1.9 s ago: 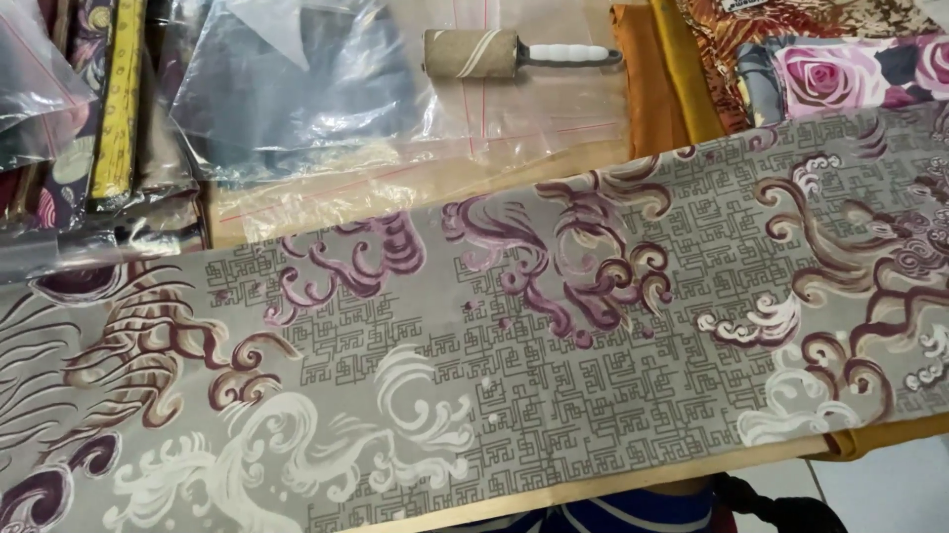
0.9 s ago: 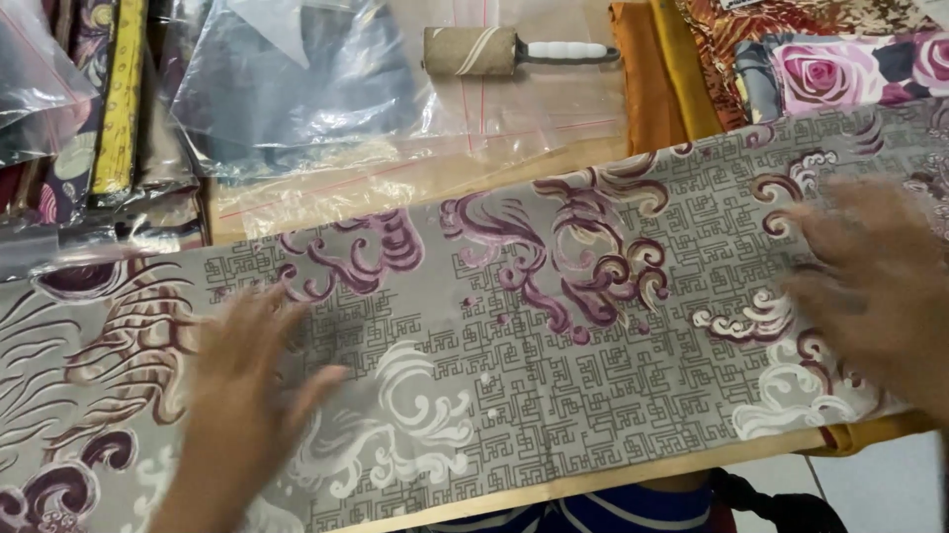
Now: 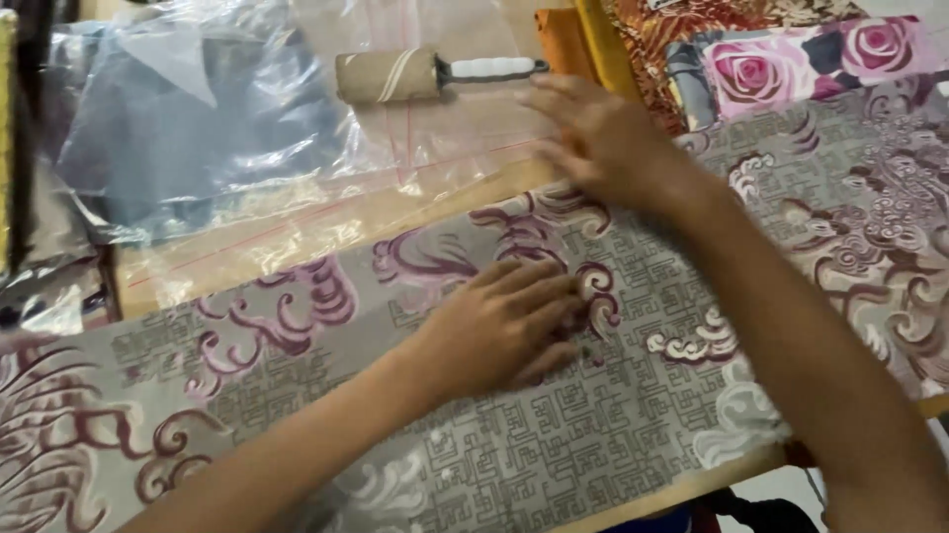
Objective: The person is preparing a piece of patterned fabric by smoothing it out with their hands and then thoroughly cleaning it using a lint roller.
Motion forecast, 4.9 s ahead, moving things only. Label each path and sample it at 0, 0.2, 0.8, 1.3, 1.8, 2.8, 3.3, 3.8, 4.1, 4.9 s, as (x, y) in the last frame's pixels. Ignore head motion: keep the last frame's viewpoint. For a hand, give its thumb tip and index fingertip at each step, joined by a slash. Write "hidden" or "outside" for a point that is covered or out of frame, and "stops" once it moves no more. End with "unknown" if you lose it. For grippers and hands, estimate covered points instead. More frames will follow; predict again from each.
lint roller with white handle: (423, 74) (423, 74) (424, 69) (429, 54) (871, 10) (887, 209) (924, 140) (948, 104) outside (930, 147)
left hand: (574, 352)/(584, 301) (583, 349)/(595, 286) (573, 328)/(591, 285) (575, 330)/(594, 283) (643, 324)/(640, 287) (890, 403)/(905, 336) stops
right hand: (541, 150)/(523, 98) (505, 148)/(498, 95) (497, 97)/(504, 54) (520, 64)/(515, 75) (932, 103)/(924, 100) (933, 231)/(916, 273) outside outside outside outside

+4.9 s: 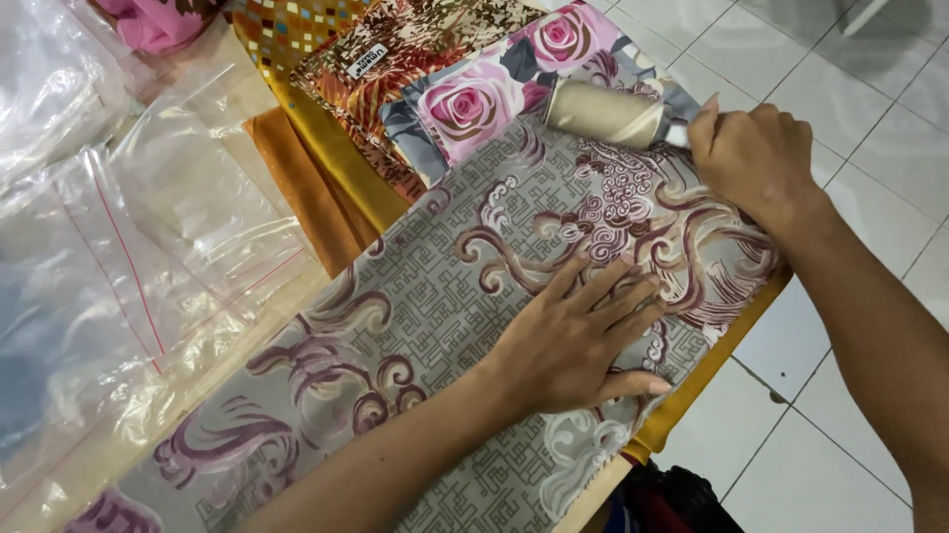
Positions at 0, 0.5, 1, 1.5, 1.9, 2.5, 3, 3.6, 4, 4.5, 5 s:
lint roller with white handle: (632, 120) (649, 79) (690, 75) (629, 119) (665, 72) (653, 71) (621, 139) (649, 113) (681, 76) (650, 142) (670, 131)
right hand: (706, 107)/(730, 159) (710, 79)/(721, 144) (713, 131)/(721, 103) (676, 160)/(686, 121) (699, 125)/(718, 99) (688, 118)/(709, 90) (674, 157)/(684, 128) (700, 138)/(712, 114) (718, 104)/(745, 93) (704, 173)/(722, 152) (719, 184)/(733, 156)

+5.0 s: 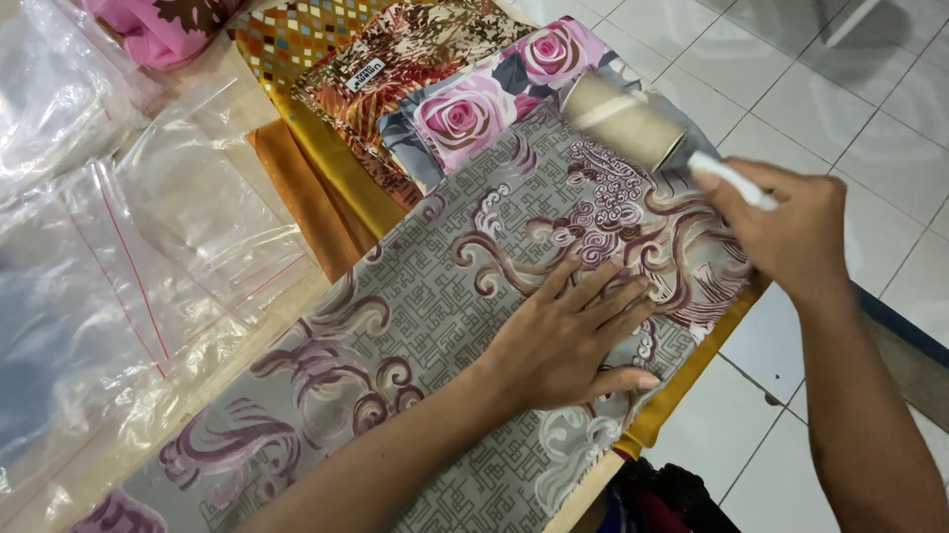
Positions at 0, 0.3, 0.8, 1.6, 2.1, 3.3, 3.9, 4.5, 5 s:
lint roller with white handle: (655, 138) (654, 141) (604, 183) (588, 184) (646, 139) (654, 112) (621, 129) (644, 177) (664, 196)
left hand: (651, 386)/(654, 306) (651, 388)/(654, 303) (653, 385)/(650, 306) (649, 382)/(653, 300) (578, 242)/(579, 241) (523, 229)/(482, 174) stops
right hand: (703, 188)/(715, 161) (694, 178)/(709, 164) (670, 208)/(678, 212) (644, 214)/(666, 241) (695, 175)/(712, 217) (684, 143)/(707, 161) (657, 162)/(675, 170) (686, 216)/(703, 222) (719, 248)/(733, 256)

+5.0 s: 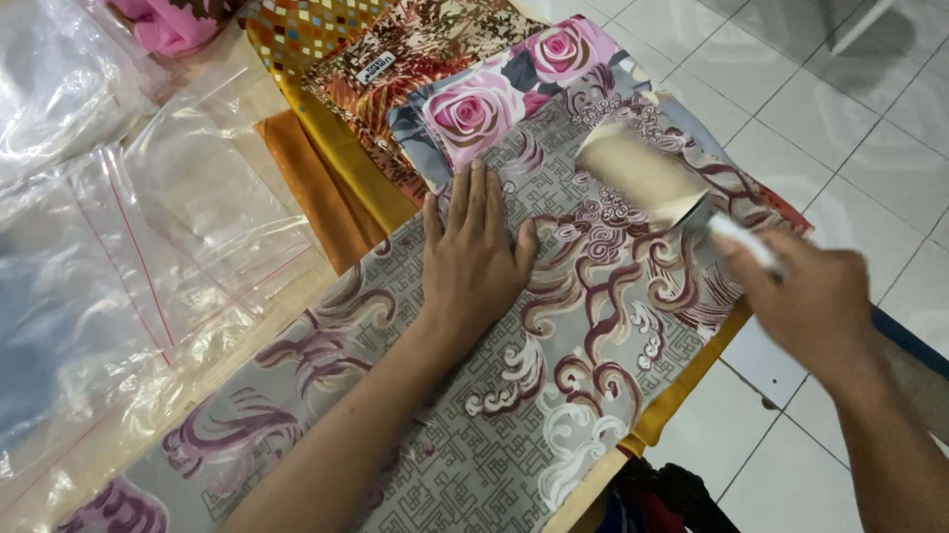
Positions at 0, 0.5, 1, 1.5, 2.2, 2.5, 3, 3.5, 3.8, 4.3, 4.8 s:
lint roller with white handle: (673, 197) (758, 134) (679, 201) (683, 199) (753, 136) (663, 220) (657, 240) (698, 165) (597, 224) (619, 192) (670, 139)
right hand: (727, 250)/(741, 258) (789, 179)/(819, 207) (726, 249)/(742, 282) (734, 252)/(744, 289) (800, 192)/(827, 251) (724, 256)/(734, 277) (724, 275)/(742, 320) (743, 224)/(766, 235) (657, 267)/(674, 269) (672, 244)/(689, 226) (702, 185)/(735, 183)

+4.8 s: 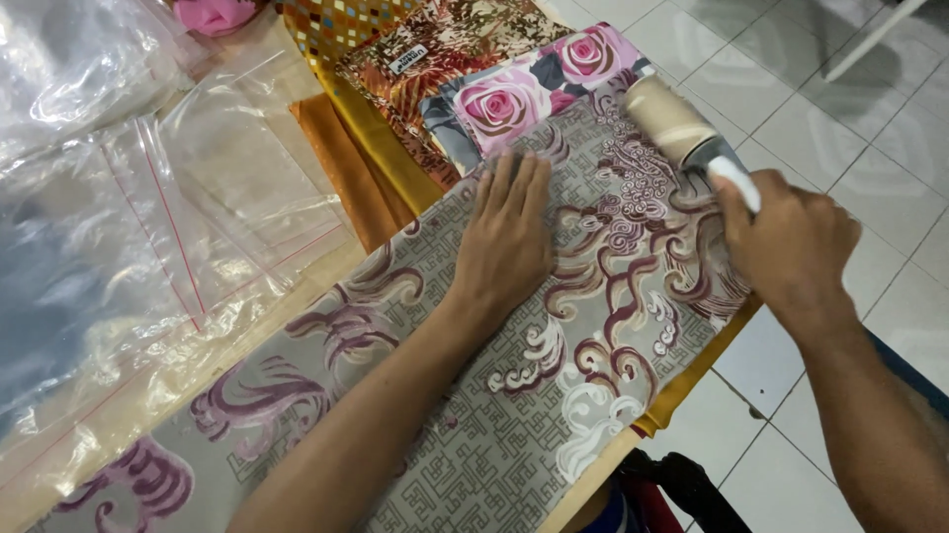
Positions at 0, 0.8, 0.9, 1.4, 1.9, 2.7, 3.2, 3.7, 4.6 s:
lint roller with white handle: (690, 142) (734, 191) (711, 229) (685, 238) (658, 298) (649, 295) (745, 187) (692, 263) (740, 276)
left hand: (541, 216)/(541, 161) (515, 228)/(546, 179) (514, 230)/(545, 179) (512, 223)/(546, 181) (523, 225)/(548, 180) (528, 219)/(548, 181) (518, 224)/(547, 183) stops
right hand: (719, 187)/(749, 188) (777, 246)/(800, 263) (774, 285)/(782, 304) (740, 285)/(762, 306) (724, 339)/(722, 338) (718, 339)/(719, 330) (784, 246)/(807, 269) (739, 321)/(758, 317) (779, 317)/(814, 366)

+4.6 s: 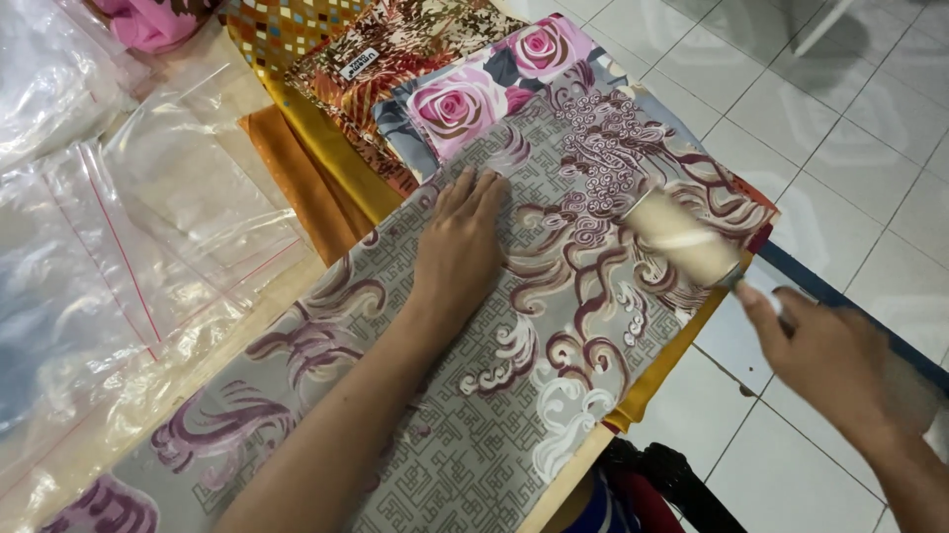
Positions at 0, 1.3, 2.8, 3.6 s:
lint roller with white handle: (709, 259) (785, 228) (770, 218) (788, 203)
right hand: (748, 297)/(786, 343) (824, 267)/(825, 309) (800, 259)/(817, 302) (816, 248)/(839, 286)

